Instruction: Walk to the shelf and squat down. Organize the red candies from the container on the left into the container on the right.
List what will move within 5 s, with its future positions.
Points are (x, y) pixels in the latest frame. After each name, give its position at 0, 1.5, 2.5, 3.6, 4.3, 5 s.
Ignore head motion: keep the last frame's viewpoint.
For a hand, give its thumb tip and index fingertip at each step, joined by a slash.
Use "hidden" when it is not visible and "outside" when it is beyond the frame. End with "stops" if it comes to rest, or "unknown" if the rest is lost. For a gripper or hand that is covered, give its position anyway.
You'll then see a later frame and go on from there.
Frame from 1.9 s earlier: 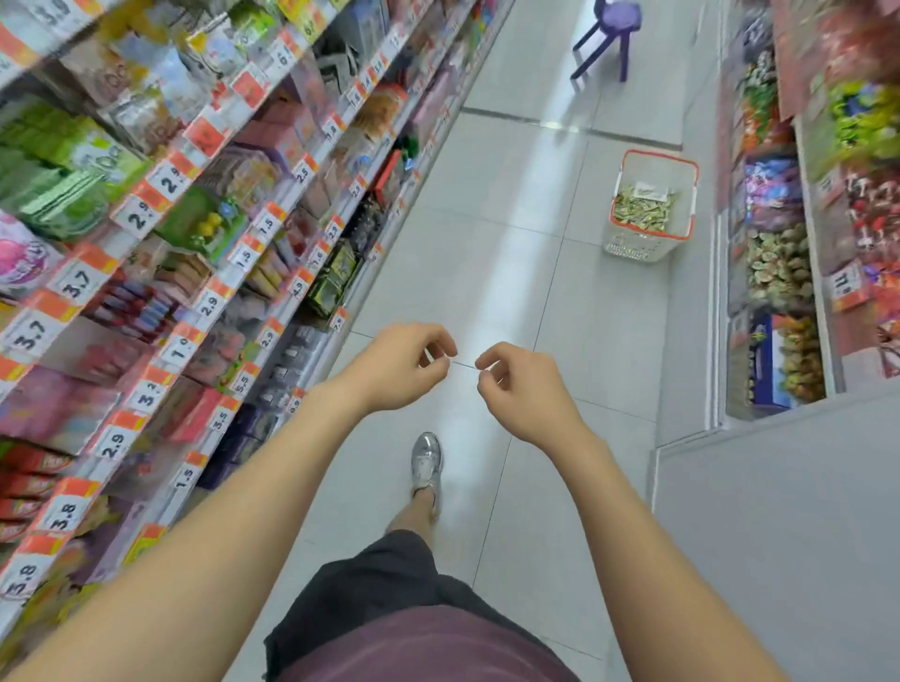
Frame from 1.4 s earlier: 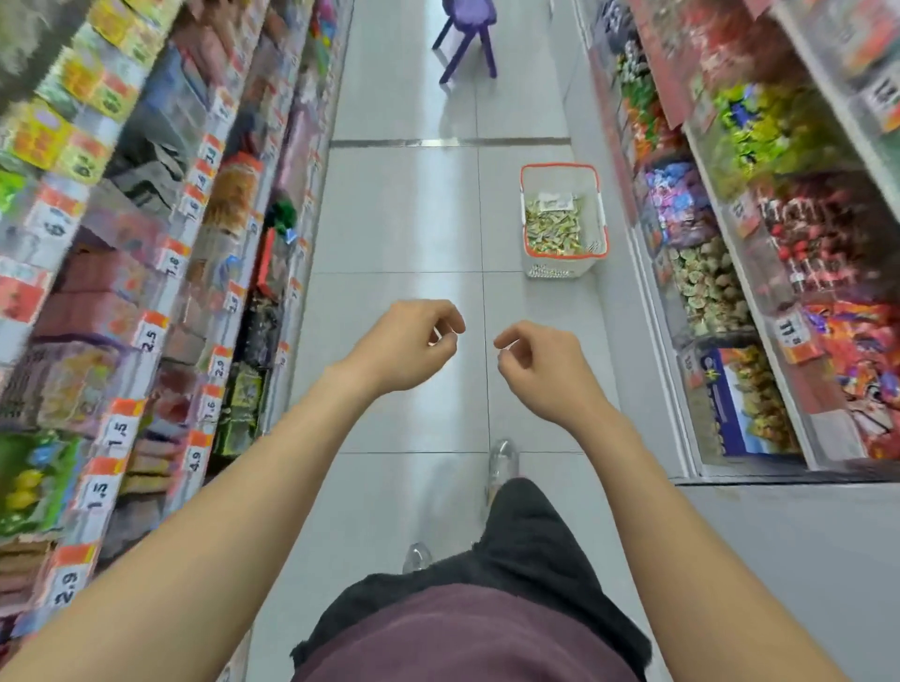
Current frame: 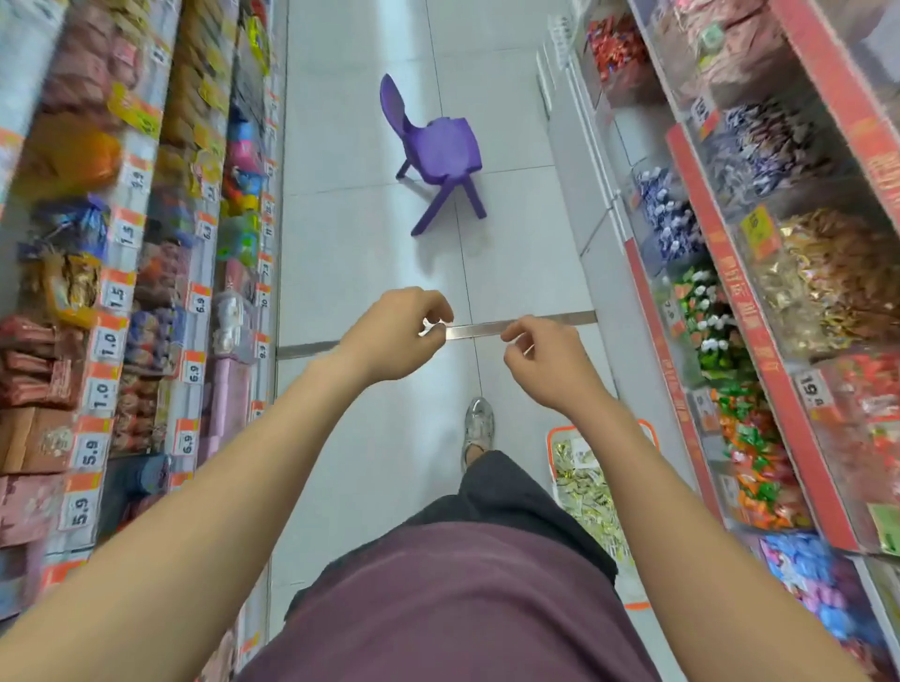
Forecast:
clear bin of red and blue candies: (616, 56) (616, 56) (616, 56) (605, 39) (601, 38) (594, 35)
left hand: (438, 326)/(447, 324) outside (613, 21)/(616, 26) (583, 52)/(590, 47) (579, 49)/(582, 46) (588, 81)/(600, 80)
right hand: (514, 349)/(504, 345) outside (609, 44)/(610, 50) (592, 63)/(598, 62) (594, 78)/(595, 70) (614, 122)/(622, 118)

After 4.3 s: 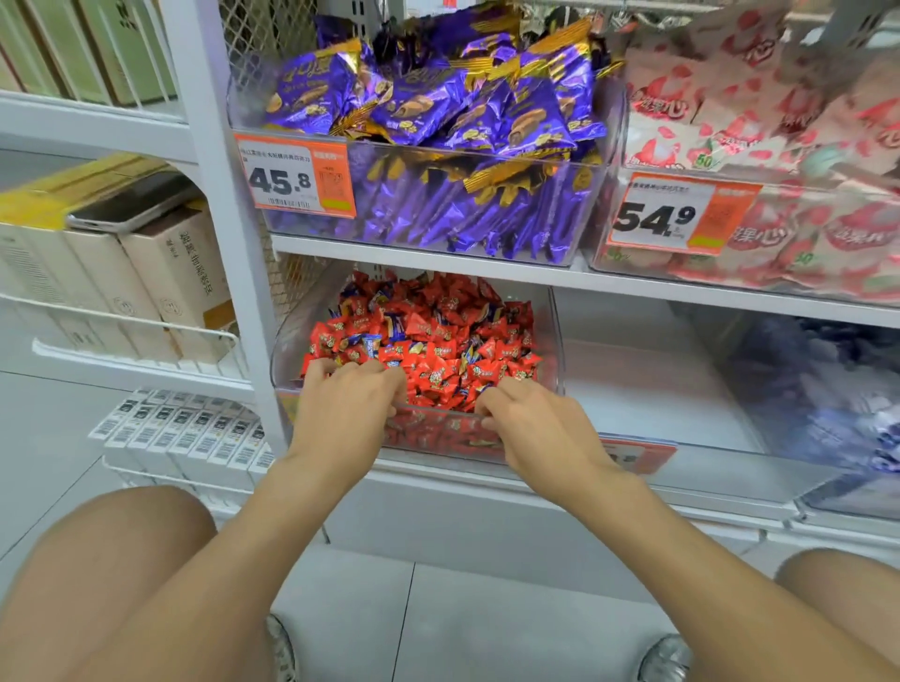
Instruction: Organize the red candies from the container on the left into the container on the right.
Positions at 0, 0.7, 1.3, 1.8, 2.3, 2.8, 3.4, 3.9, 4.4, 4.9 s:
clear bin of red and blue candies: (419, 366) (420, 374) (420, 374) (428, 378) (407, 381) stops
clear bin with orange 19.8 price tag: (664, 394) (664, 394) (649, 416) stops
handful of red candies: hidden hidden hidden hidden hidden (426, 371) (441, 340) (597, 361) hidden hidden
handful of red candies: hidden hidden hidden hidden hidden (465, 373) (513, 354) (585, 440) stops
left hand: (366, 422)/(386, 413) (561, 453)/(579, 423) (586, 474)/(571, 466) (489, 441)/(477, 444) (444, 403)/(444, 392) (437, 404)/(435, 374) (461, 343)/(458, 328) (618, 375)/(609, 342) (423, 364)/(419, 335) (407, 296)/(414, 286)
right hand: (497, 430)/(485, 418) (687, 443)/(673, 421) (697, 484)/(676, 474) (547, 405)/(554, 397) (517, 374)/(519, 347) (460, 396)/(463, 371) (513, 326)/(488, 336) (632, 366)/(610, 363) (506, 375)/(482, 364) (432, 315)/(437, 311)

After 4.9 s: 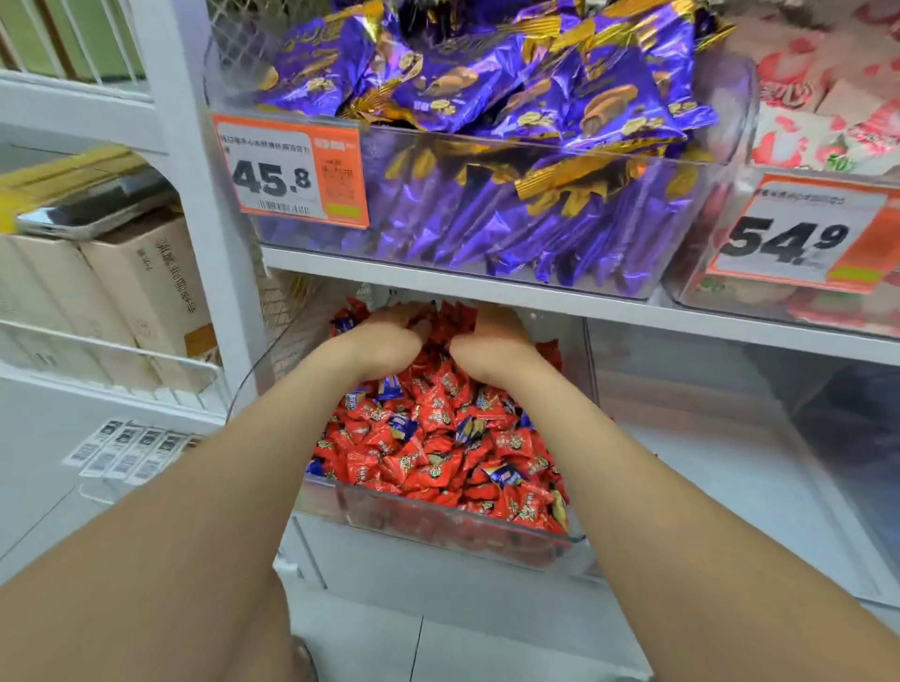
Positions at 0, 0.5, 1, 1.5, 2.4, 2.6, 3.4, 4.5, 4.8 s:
handful of red candies: (422, 330) (418, 371) (431, 383) (467, 381) (688, 473) hidden hidden hidden hidden
handful of red candies: (458, 323) (483, 377) (508, 370) (557, 383) (732, 493) hidden hidden hidden hidden
handful of red candies: hidden hidden hidden hidden hidden hidden hidden (520, 394) (486, 379)
left hand: (426, 321)/(434, 308) (421, 401)/(444, 349) (447, 429)/(456, 349) (467, 375)/(474, 371) (711, 473)/(717, 460) (588, 407)/(601, 416) (467, 399)/(469, 382) (443, 380)/(451, 377) (442, 386)/(429, 377)
right hand: (456, 345)/(460, 338) (484, 416)/(462, 352) (488, 374)/(478, 364) (518, 347)/(557, 396) (773, 462)/(740, 447) (697, 441)/(673, 434) (521, 414)/(513, 397) (527, 396)/(497, 374) (509, 384)/(465, 358)

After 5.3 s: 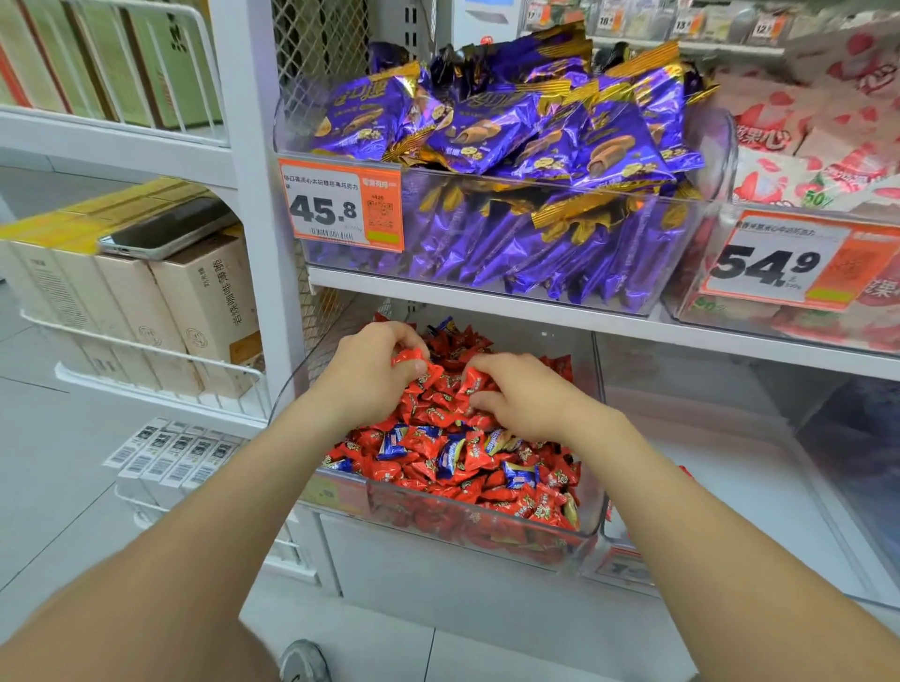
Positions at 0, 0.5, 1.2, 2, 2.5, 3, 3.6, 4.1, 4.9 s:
handful of red candies: (409, 360) (505, 372) (671, 498) hidden hidden hidden hidden hidden hidden
handful of red candies: (475, 381) (634, 386) (721, 489) hidden hidden hidden hidden hidden hidden
handful of red candies: hidden hidden hidden (458, 448) (444, 414) (432, 449) (452, 400) (480, 432) (486, 379)
handful of red candies: hidden hidden hidden (509, 490) (502, 445) (470, 453) (519, 381) (530, 402) (586, 388)
left hand: (422, 358)/(427, 357) (503, 362)/(516, 358) (719, 448)/(706, 446) (473, 490)/(481, 443) (451, 442)/(465, 382) (436, 502)/(438, 436) (458, 392)/(481, 401) (486, 460)/(503, 417) (503, 386)/(506, 374)
right hand: (470, 398)/(475, 395) (623, 390)/(623, 399) (743, 444)/(707, 431) (528, 501)/(473, 480) (511, 465)/(475, 433) (460, 480)/(440, 440) (501, 382)/(495, 385) (519, 388)/(531, 407) (559, 380)/(562, 404)

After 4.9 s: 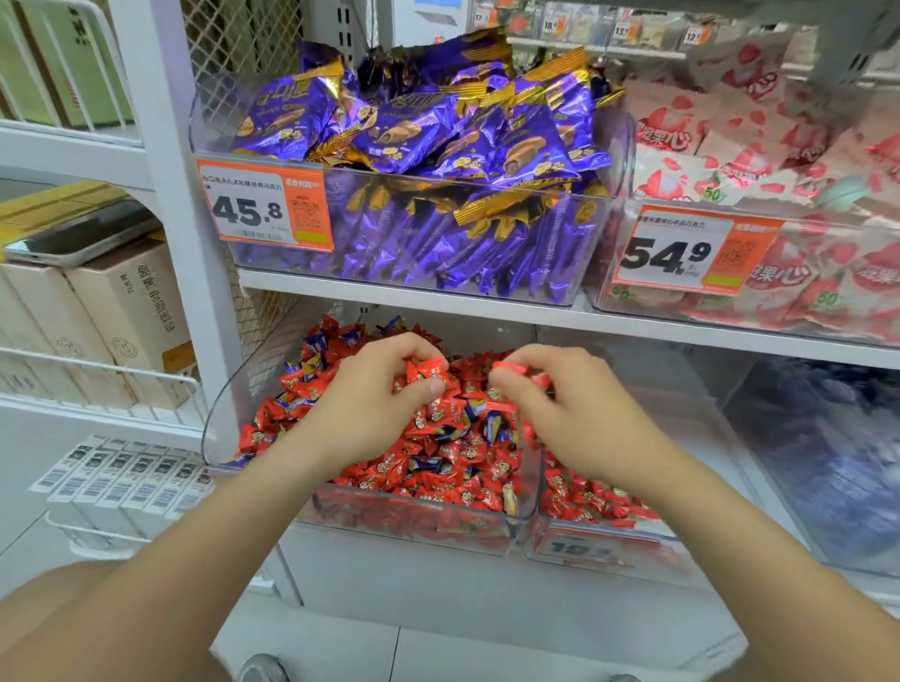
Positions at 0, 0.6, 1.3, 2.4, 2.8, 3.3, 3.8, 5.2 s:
handful of red candies: (426, 374) (618, 476) hidden hidden hidden hidden hidden hidden
handful of red candies: (515, 377) (661, 475) hidden hidden hidden hidden hidden hidden
handful of red candies: hidden hidden (380, 370) (391, 369) (408, 398) (388, 383) (387, 376) hidden
handful of red candies: hidden hidden (439, 384) (457, 374) (439, 408) (437, 386) (441, 381) hidden
left hand: (443, 380)/(445, 368) (642, 430)/(644, 417) (366, 388)/(371, 367) (373, 357)/(409, 359) (417, 417)/(418, 395) (389, 364)/(406, 372) (401, 382)/(409, 377) (507, 404)/(507, 417)
right hand: (492, 370)/(496, 394) (692, 423)/(657, 418) (455, 401)/(446, 389) (460, 371)/(448, 376) (436, 424)/(424, 401) (442, 376)/(437, 378) (444, 366)/(435, 373) (579, 432)/(548, 436)

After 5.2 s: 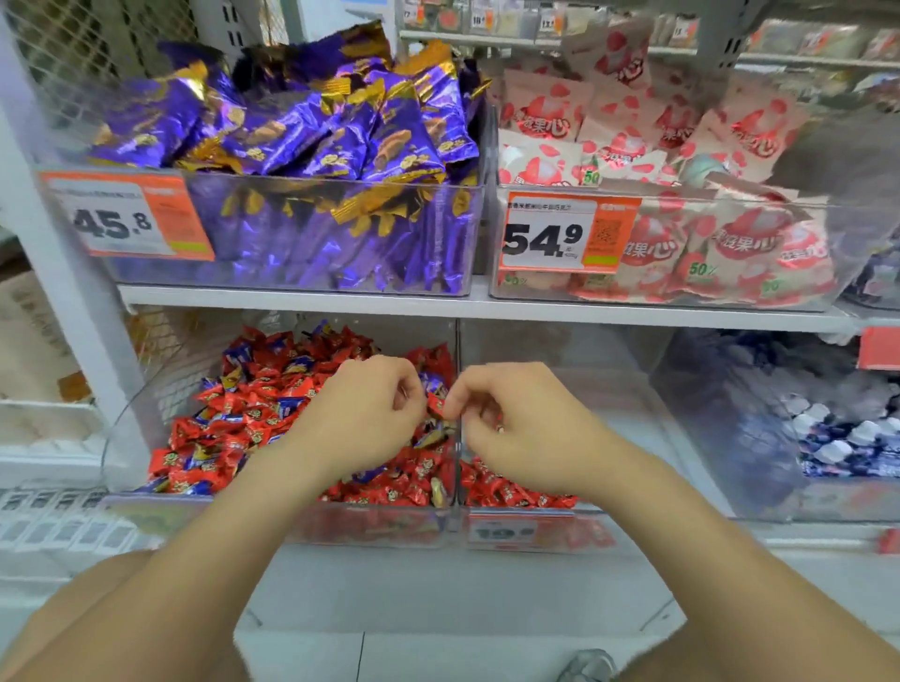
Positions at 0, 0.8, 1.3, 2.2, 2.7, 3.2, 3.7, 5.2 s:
handful of red candies: hidden (249, 425) (267, 407) (293, 389) (290, 392) (314, 403) (340, 387) hidden
handful of red candies: hidden (309, 440) (348, 387) (335, 386) (334, 371) (363, 372) (447, 376) hidden
left hand: (416, 399)/(417, 412) (242, 489)/(271, 385) (282, 445)/(291, 396) (305, 396)/(312, 397) (305, 406)/(305, 388) (320, 420)/(324, 406) (354, 370)/(355, 379) (338, 456)/(344, 376)
right hand: (481, 419)/(450, 426) (298, 463)/(288, 418) (338, 404)/(340, 382) (333, 396)/(326, 378) (317, 392)/(335, 378) (354, 383)/(364, 398) (431, 378)/(455, 405) (335, 476)/(349, 400)

